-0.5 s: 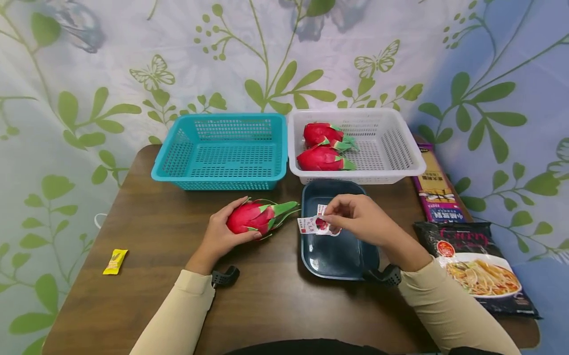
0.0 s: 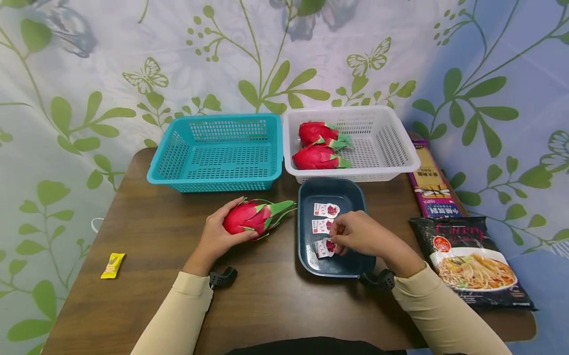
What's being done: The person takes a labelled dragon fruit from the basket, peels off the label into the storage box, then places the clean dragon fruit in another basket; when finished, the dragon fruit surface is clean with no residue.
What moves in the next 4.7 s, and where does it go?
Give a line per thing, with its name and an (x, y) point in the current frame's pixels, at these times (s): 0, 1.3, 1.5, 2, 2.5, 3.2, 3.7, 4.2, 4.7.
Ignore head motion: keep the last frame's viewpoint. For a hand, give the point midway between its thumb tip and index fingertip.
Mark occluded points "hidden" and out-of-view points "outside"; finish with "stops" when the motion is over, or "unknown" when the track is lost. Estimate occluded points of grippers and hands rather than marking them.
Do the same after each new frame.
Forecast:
red dragon fruit with green tips: (251, 218) (250, 218) (250, 219) (252, 221) (239, 224) (327, 160) (369, 136) (374, 140) (370, 146)
left hand: (252, 216) (251, 216) (252, 217) (252, 221) (239, 223) (328, 159) (375, 134) (383, 143) (377, 149)
right hand: (337, 242) (383, 172) stops

